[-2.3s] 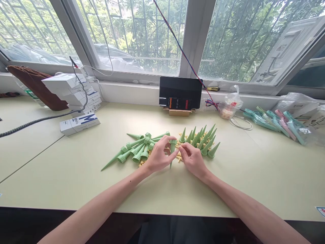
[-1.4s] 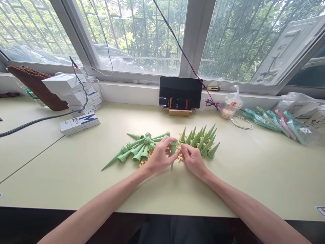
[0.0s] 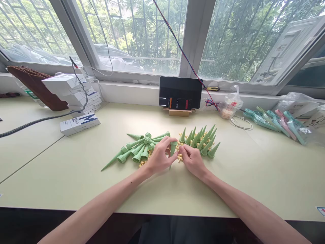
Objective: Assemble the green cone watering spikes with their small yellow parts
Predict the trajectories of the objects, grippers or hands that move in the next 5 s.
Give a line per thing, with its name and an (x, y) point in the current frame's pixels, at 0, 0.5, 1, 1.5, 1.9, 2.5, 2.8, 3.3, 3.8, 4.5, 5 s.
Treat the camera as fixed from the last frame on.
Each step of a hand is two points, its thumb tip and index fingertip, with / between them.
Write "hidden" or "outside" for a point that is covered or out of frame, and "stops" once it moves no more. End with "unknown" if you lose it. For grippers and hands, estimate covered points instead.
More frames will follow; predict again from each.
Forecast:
green cone watering spike: (172, 150) (172, 150) (172, 151) (172, 151) (172, 151) (177, 154) (177, 155) (176, 151) (179, 154) (186, 148) (189, 144)
left hand: (178, 152)/(180, 143) (177, 151)/(179, 142) (178, 152)/(180, 143) (177, 152)/(182, 145) (176, 151)/(183, 146) (178, 149)/(180, 143) (178, 146)/(178, 143) (173, 141)/(173, 144) (175, 148)/(174, 154) (175, 152)/(176, 156) (182, 159)/(183, 152)
right hand: (180, 147)/(185, 157) (180, 148)/(180, 155) (181, 147)/(185, 157) (180, 145)/(185, 157) (180, 145)/(185, 157) (183, 142)/(187, 155) (184, 143)/(185, 157) (178, 156)/(178, 150) (181, 155)/(178, 155) (189, 150)/(187, 150) (194, 148)/(191, 146)

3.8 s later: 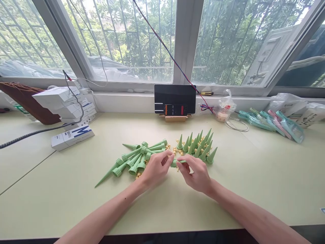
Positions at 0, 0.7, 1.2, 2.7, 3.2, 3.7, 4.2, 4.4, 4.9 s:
green cone watering spike: (178, 163) (184, 156) (187, 152) (180, 159) (184, 154) (184, 154) (183, 152) stops
pile of small yellow parts: (175, 152) (175, 152) (177, 164) (168, 149) (168, 149) hidden hidden hidden (169, 147)
left hand: (174, 156)/(173, 162) (174, 160)/(175, 165) (181, 167)/(182, 160) (180, 163)/(181, 165) (181, 162)/(182, 166) (175, 159)/(178, 164) (175, 158)/(179, 156) (175, 158)/(181, 155) (175, 157)/(176, 162)
right hand: (180, 164)/(176, 165) (188, 158)/(185, 158) (192, 156)/(189, 155) (187, 161)/(183, 160) (190, 156)/(187, 155) (192, 155)/(191, 152) (188, 154)/(186, 154) (189, 153)/(186, 153) (189, 151)/(186, 150)

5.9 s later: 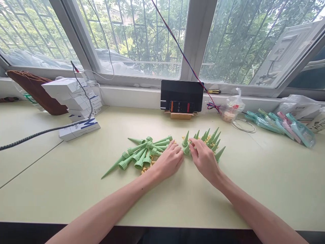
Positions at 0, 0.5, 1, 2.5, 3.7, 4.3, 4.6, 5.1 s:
green cone watering spike: (136, 148) (136, 148) (136, 148) (135, 148) (169, 138) (175, 142) stops
small yellow valve: hidden hidden hidden (174, 161) (174, 158) (178, 154) (179, 153) (183, 152)
pile of small yellow parts: (174, 146) (175, 150) (175, 155) stops
left hand: (183, 156)/(182, 161) (182, 156)/(184, 159) (179, 150)/(183, 150) (142, 147)/(140, 150) (170, 138)/(170, 140) (175, 142)/(178, 143) (175, 141)/(176, 142) (181, 150)/(181, 144)
right hand: (192, 146)/(188, 142) (189, 151)/(186, 148) (183, 157)/(189, 166) (179, 164)/(175, 167) (177, 163)/(174, 163) (179, 157)/(180, 161) (181, 155)/(180, 158) (187, 153)/(185, 155)

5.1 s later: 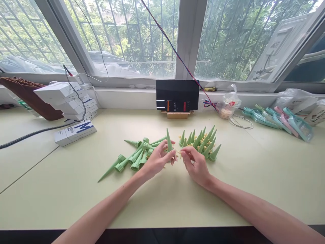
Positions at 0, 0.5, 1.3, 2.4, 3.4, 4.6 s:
green cone watering spike: (169, 142) (178, 145) (178, 146) (176, 145) (176, 145) (179, 146)
left hand: (177, 150)/(177, 145) (181, 156)/(179, 152) (182, 158)/(184, 154) (180, 157)/(180, 152) (179, 154)/(178, 150) (178, 156)/(179, 150)

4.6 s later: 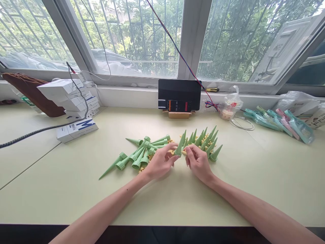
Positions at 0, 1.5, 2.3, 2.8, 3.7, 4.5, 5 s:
right hand: (187, 148)/(185, 155) (185, 150)/(181, 151) (185, 150)/(184, 151) (187, 150)/(186, 152) (185, 151)/(183, 149) (183, 152)/(181, 151) (183, 151)/(183, 158)

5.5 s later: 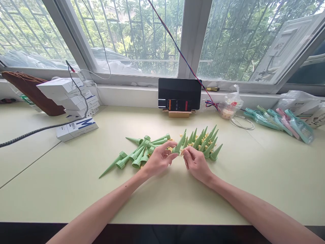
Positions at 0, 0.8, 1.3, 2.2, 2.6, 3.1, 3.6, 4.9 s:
right hand: (184, 150)/(184, 158) (185, 149)/(184, 157) (183, 151)/(184, 152) (186, 149)/(191, 159) (186, 147)/(192, 159) (184, 150)/(182, 149) (183, 151)/(182, 157) (185, 149)/(184, 156)

